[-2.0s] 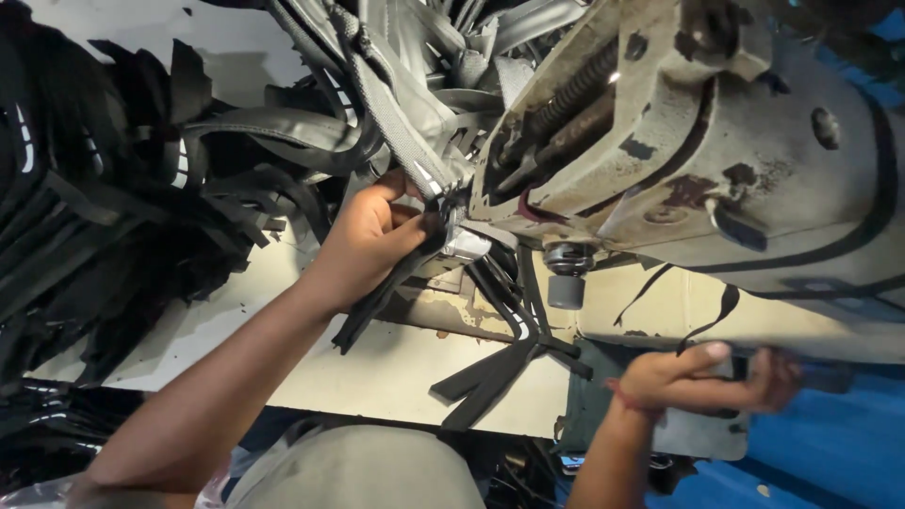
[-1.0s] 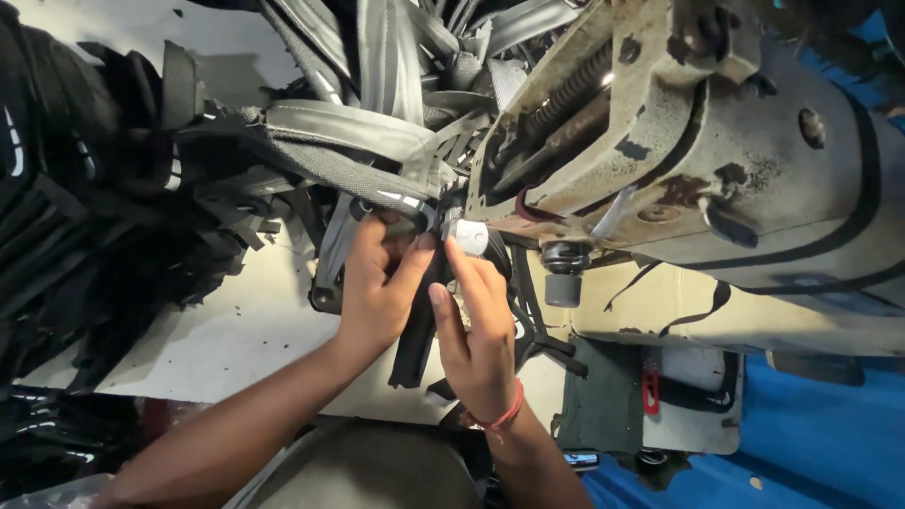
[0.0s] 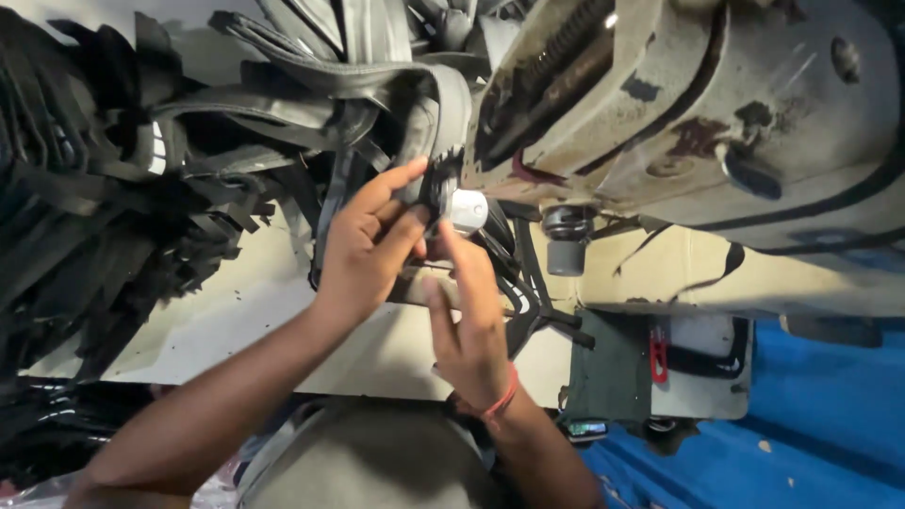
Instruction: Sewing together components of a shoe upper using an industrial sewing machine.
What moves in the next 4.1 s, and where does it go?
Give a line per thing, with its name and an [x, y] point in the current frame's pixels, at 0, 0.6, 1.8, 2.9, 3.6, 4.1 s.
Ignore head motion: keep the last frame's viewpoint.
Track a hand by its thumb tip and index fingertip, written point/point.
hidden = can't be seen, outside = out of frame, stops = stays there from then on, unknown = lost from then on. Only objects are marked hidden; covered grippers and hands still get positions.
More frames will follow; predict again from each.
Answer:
black V-shaped shoe upper piece with white marks: [438, 85] [187, 133] stops
black V-shaped shoe upper piece with white marks: [519, 304] [527, 323] [414, 313] [402, 199] [412, 174] [407, 168]
sewing machine reverse lever: [831, 331] [831, 331] [831, 331] [831, 331] [804, 332] [818, 332]
left hand: [421, 219]/[422, 165] [439, 334]/[442, 320] [412, 240]/[407, 198] [418, 242]/[402, 229] [407, 222]/[409, 200] [413, 221]/[411, 193]
right hand: [433, 275]/[444, 223] [521, 319]/[521, 284] [438, 265]/[441, 220] [457, 258]/[454, 217] [719, 318]/[753, 308] [691, 324]/[696, 313]

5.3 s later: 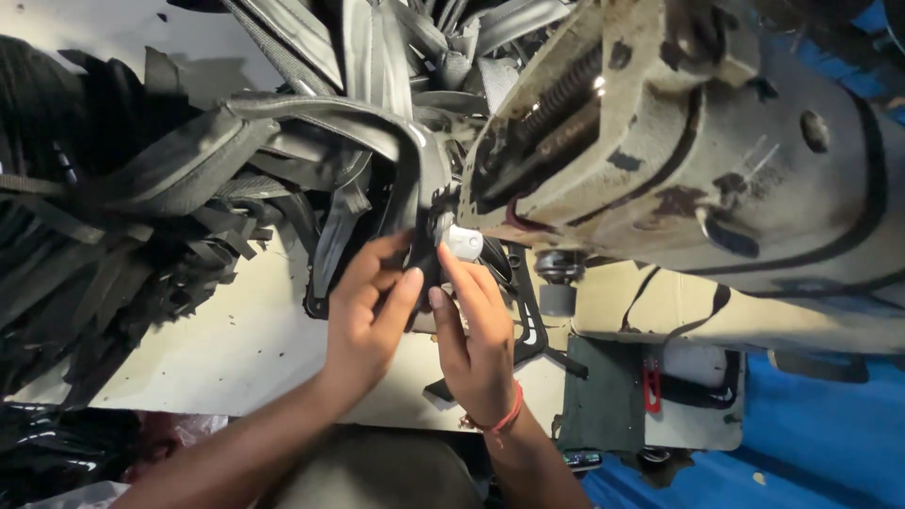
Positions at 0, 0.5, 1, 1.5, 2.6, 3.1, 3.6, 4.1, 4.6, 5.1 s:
black V-shaped shoe upper piece with white marks: [403, 134] [288, 218] stops
black V-shaped shoe upper piece with white marks: [532, 339] [532, 339] [510, 364] [415, 382] [413, 346] [421, 264] [411, 219] [409, 205] [420, 188] [419, 206]
left hand: [412, 280]/[422, 276] [395, 293]/[387, 265] [458, 352]/[462, 338] [428, 311]/[435, 271] [408, 332]/[406, 286] [408, 272]/[418, 220] [410, 239]/[419, 217] [417, 228]/[407, 212] [424, 219]/[433, 192] [409, 242]/[415, 217]
right hand: [438, 291]/[442, 246] [508, 310]/[529, 286] [520, 326]/[528, 280] [445, 357]/[470, 298] [437, 292]/[444, 242] [434, 296]/[440, 249] [447, 286]/[447, 245] [625, 341]/[620, 339] [723, 336]/[754, 329] [735, 336]/[780, 325]

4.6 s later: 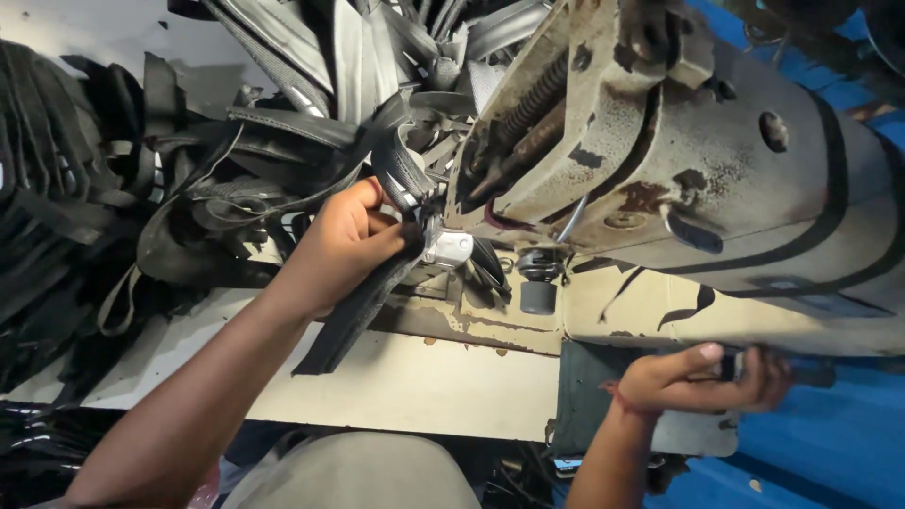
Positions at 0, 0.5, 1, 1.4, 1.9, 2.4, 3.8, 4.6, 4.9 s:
black V-shaped shoe upper piece with white marks: [407, 201] [407, 217] [403, 221] [393, 213] [425, 149] [422, 73] stops
sewing machine reverse lever: [792, 370] [805, 366] [815, 381] [815, 381] [815, 381] [815, 381] [815, 381] hidden hidden
left hand: [413, 231]/[422, 204] [398, 254]/[405, 228] [406, 244]/[400, 221] [402, 269]/[397, 242] [403, 307]/[399, 316] [404, 258]/[412, 203] [405, 138]/[412, 104] [346, 319]/[340, 292] [188, 329]/[168, 314]
right hand: [712, 349]/[743, 342] [723, 349]/[768, 338] [428, 315]/[440, 263] [420, 304]/[426, 256] [428, 306]/[432, 263] [460, 370]/[467, 341] [473, 405]/[473, 386] [460, 383]/[463, 365] [278, 324]/[266, 273]

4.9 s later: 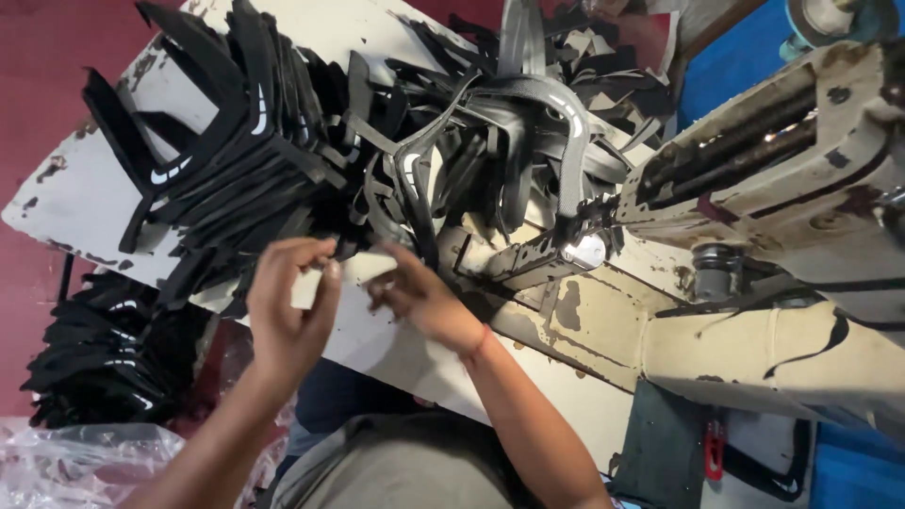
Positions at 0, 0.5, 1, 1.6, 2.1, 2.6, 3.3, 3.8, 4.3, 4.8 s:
black V-shaped shoe upper piece with white marks: [412, 167] [411, 142] [522, 112] [496, 39] [542, 133] [542, 133] [542, 133] hidden hidden hidden
small bundle of black shoe upper pieces: hidden hidden hidden hidden [414, 122] [414, 120] [444, 110] [444, 123] [456, 131] [469, 250]
large stack of black shoe upper pieces: [240, 163] [240, 163] [240, 163] [240, 163] [240, 163] [240, 163] [248, 154] [242, 155] [237, 152] [236, 142]
left hand: [334, 266]/[327, 248] [452, 238]/[439, 178] [443, 233]/[457, 155] [497, 99]/[568, 51] [346, 156]/[356, 131] [167, 187]/[159, 176] [138, 206]/[145, 164] [133, 218]/[148, 164] [327, 217]/[328, 168] [299, 202]/[299, 174]
right hand: [381, 292]/[376, 247] [453, 244]/[492, 196] [538, 197]/[552, 177] [441, 195]/[444, 176] [414, 144]/[431, 138] [411, 147]/[429, 112] [436, 150]/[450, 128] [440, 189]/[463, 161] [455, 198]/[480, 170] [468, 317]/[498, 294]

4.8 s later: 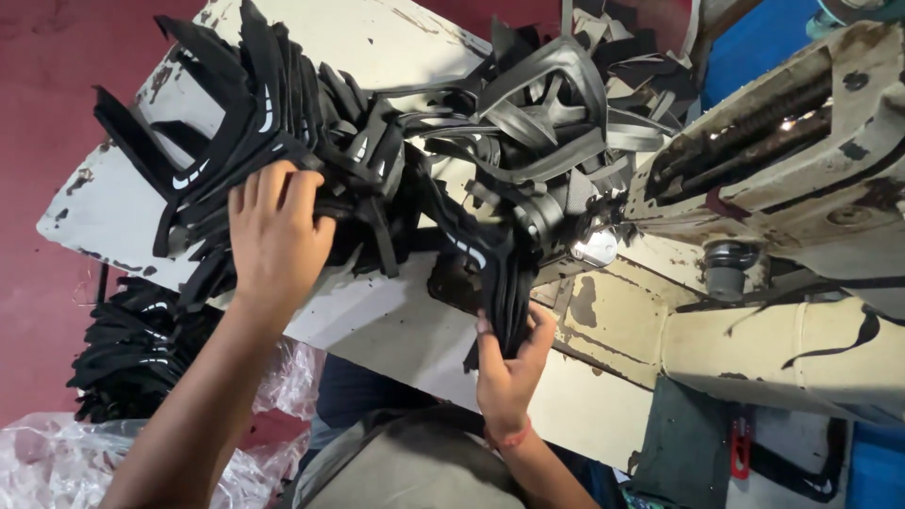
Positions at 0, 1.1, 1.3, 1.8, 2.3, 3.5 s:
small bundle of black shoe upper pieces: [488, 257] [470, 312] [470, 322] [480, 323] [476, 325] [515, 351]
large stack of black shoe upper pieces: [254, 153] [251, 185] [251, 185] [251, 185] [251, 185] [255, 178]
left hand: [317, 211]/[317, 184] [467, 374]/[427, 284] [471, 389]/[434, 282] [495, 399]/[456, 295] [447, 366]/[418, 306] [132, 226]/[156, 178]
right hand: [487, 326]/[517, 303] [472, 380]/[480, 347] [470, 383]/[484, 340] [502, 384]/[514, 332] [494, 360]/[513, 327] [514, 384]/[533, 348]

